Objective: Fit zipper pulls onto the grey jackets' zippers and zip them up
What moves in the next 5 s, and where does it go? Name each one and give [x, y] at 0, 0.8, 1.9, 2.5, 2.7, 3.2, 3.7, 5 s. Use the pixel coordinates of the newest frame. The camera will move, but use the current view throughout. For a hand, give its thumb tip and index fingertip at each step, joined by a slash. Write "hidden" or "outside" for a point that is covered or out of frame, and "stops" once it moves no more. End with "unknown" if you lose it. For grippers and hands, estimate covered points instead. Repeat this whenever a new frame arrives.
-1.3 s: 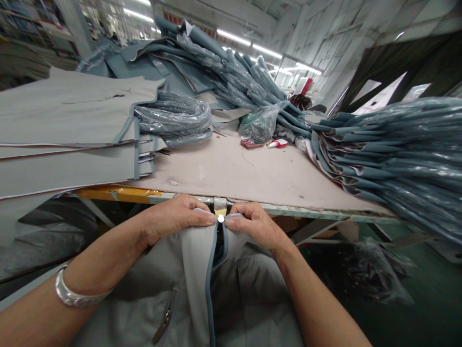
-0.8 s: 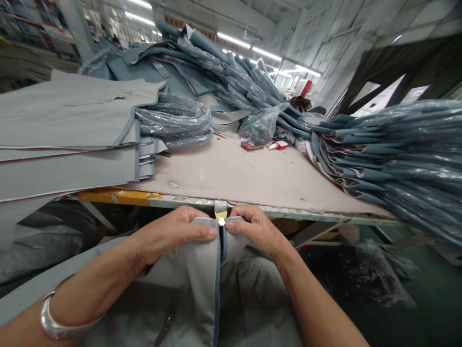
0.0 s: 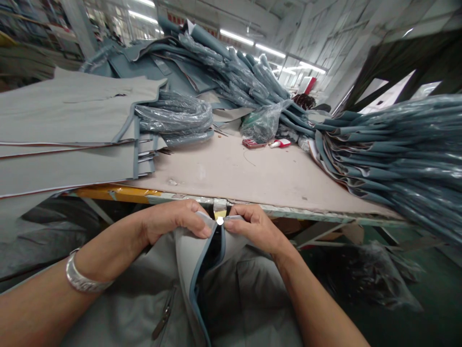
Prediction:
grey and blue zippered jacket: [204, 291] [203, 294] [206, 269] [207, 263] [207, 262] [205, 266] [204, 266] [202, 264]
left hand: [209, 235]/[202, 238] [211, 234]/[203, 236] [218, 227]/[206, 232] [221, 224]/[208, 230] [219, 225]/[210, 233] [218, 226]/[209, 232] [216, 228]/[210, 232] [215, 229]/[205, 233]
right hand: [225, 225]/[233, 231] [225, 225]/[234, 230] [224, 222]/[233, 229] [224, 219]/[231, 228] [226, 236]/[231, 233] [228, 215]/[231, 224] [227, 218]/[231, 227] [228, 224]/[239, 235]

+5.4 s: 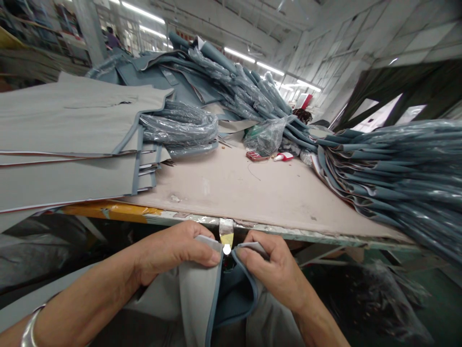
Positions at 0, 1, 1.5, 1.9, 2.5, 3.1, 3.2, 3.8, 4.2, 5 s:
grey and blue zippered jacket: [206, 306] [206, 305] [206, 306] [206, 308] [207, 308] [205, 307] [206, 307] [208, 304] [211, 301] [212, 294]
left hand: [223, 260]/[210, 263] [222, 260]/[211, 261] [221, 262]/[210, 264] [222, 262]/[211, 263] [221, 262]/[212, 264] [221, 261]/[211, 262] [220, 261]/[211, 263] [223, 259]/[213, 264] [229, 254]/[216, 258] [229, 252]/[215, 256]
right hand: [240, 251]/[251, 265] [240, 253]/[247, 264] [242, 256]/[246, 266] [239, 250]/[245, 261] [239, 259]/[246, 262] [232, 254]/[245, 260] [232, 253]/[245, 259] [230, 250]/[242, 259] [233, 242]/[239, 257] [235, 247]/[244, 261]

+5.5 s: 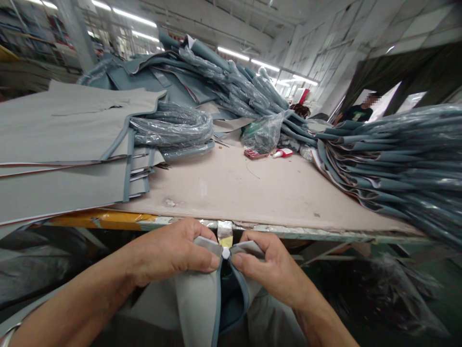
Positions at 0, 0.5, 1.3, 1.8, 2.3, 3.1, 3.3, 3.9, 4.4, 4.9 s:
grey and blue zippered jacket: [208, 308] [207, 311] [210, 312] [211, 313] [211, 312] [211, 310] [211, 307] [213, 307] [210, 326] [214, 320]
left hand: [219, 266]/[209, 268] [217, 267]/[209, 269] [223, 261]/[210, 263] [225, 260]/[211, 261] [224, 258]/[211, 260] [225, 258]/[213, 263] [228, 260]/[214, 266] [225, 264]/[213, 270] [212, 285]/[203, 275] [223, 260]/[214, 270]
right hand: [235, 260]/[241, 264] [235, 259]/[242, 264] [233, 248]/[241, 263] [234, 247]/[241, 263] [233, 250]/[241, 263] [233, 257]/[242, 269] [229, 267]/[243, 276] [231, 263]/[242, 274] stops

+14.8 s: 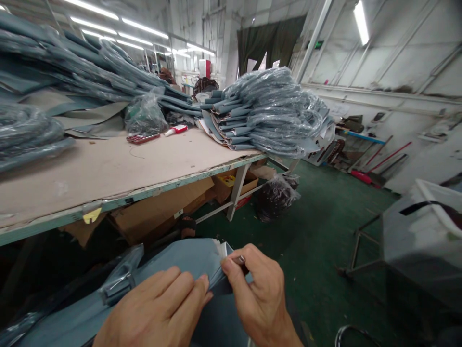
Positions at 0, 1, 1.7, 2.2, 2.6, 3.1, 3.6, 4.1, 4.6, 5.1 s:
grey and blue zippered jacket: [177, 294] [174, 292] [173, 293] [175, 294] [144, 343] outside outside outside outside outside
silver zipper pull: [234, 261] [238, 281] [228, 270] [214, 300] [183, 306] [162, 294] [115, 306] [113, 298] [122, 302] [157, 301]
left hand: [207, 296]/[209, 286] [204, 299]/[206, 292] [204, 294]/[205, 300] [182, 289]/[189, 281] [146, 325]/[157, 300] [137, 314]/[147, 318] [108, 305]/[111, 326] [106, 292]/[109, 320] [100, 306]/[102, 335] [133, 310]/[136, 331]
right hand: [233, 262]/[227, 275] [234, 276]/[238, 296] [232, 268]/[230, 286] [229, 278]/[220, 281] [179, 321]/[180, 289] outside/[169, 274] outside/[135, 286] outside/[130, 285] outside/[137, 321] [163, 317]/[168, 340]

